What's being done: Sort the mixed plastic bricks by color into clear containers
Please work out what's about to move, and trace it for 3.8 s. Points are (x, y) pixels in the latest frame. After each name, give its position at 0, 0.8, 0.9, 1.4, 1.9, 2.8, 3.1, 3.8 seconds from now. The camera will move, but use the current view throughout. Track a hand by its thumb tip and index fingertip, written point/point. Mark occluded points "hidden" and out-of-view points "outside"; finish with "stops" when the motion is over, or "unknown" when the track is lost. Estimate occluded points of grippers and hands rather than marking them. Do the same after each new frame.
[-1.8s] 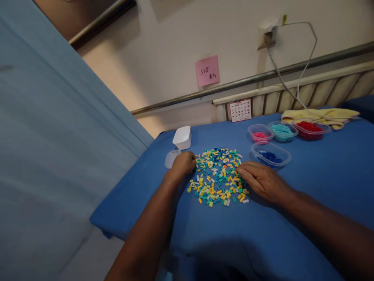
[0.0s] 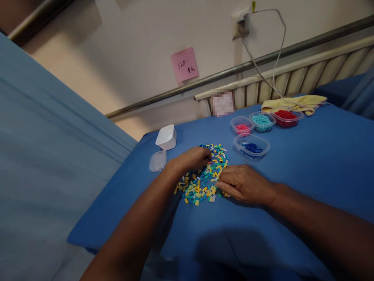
left hand: (206, 161)/(211, 162) (226, 148)/(226, 145) (238, 146)/(238, 143) (202, 149)/(205, 150) (197, 161)/(204, 158) (199, 160)/(202, 159) (212, 149)/(214, 148) (204, 148)/(210, 147)
right hand: (217, 186)/(226, 191) (214, 191)/(223, 196) (214, 191)/(224, 195) (214, 192)/(208, 179) (216, 182)/(212, 180) (217, 183)/(214, 184) stops

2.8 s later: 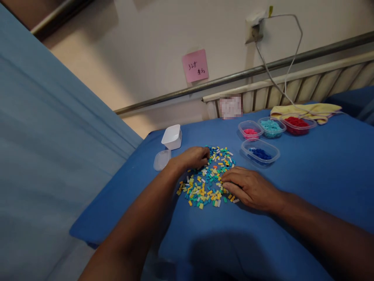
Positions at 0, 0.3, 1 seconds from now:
left hand: (205, 162)/(208, 161) (219, 151)/(221, 150) (210, 150)/(216, 149)

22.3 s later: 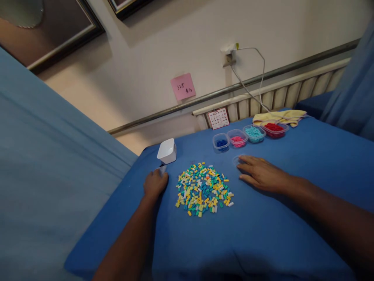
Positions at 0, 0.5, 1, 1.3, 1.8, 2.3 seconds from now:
left hand: (166, 172)/(159, 171) (195, 187)/(189, 174) (212, 176)/(207, 167) (227, 178)/(220, 166) (209, 179)/(202, 168) (216, 186)/(209, 172)
right hand: (240, 176)/(236, 169) (228, 197)/(216, 181) (225, 205)/(213, 182) (234, 180)/(229, 168) (233, 199)/(219, 192) (232, 205)/(227, 202)

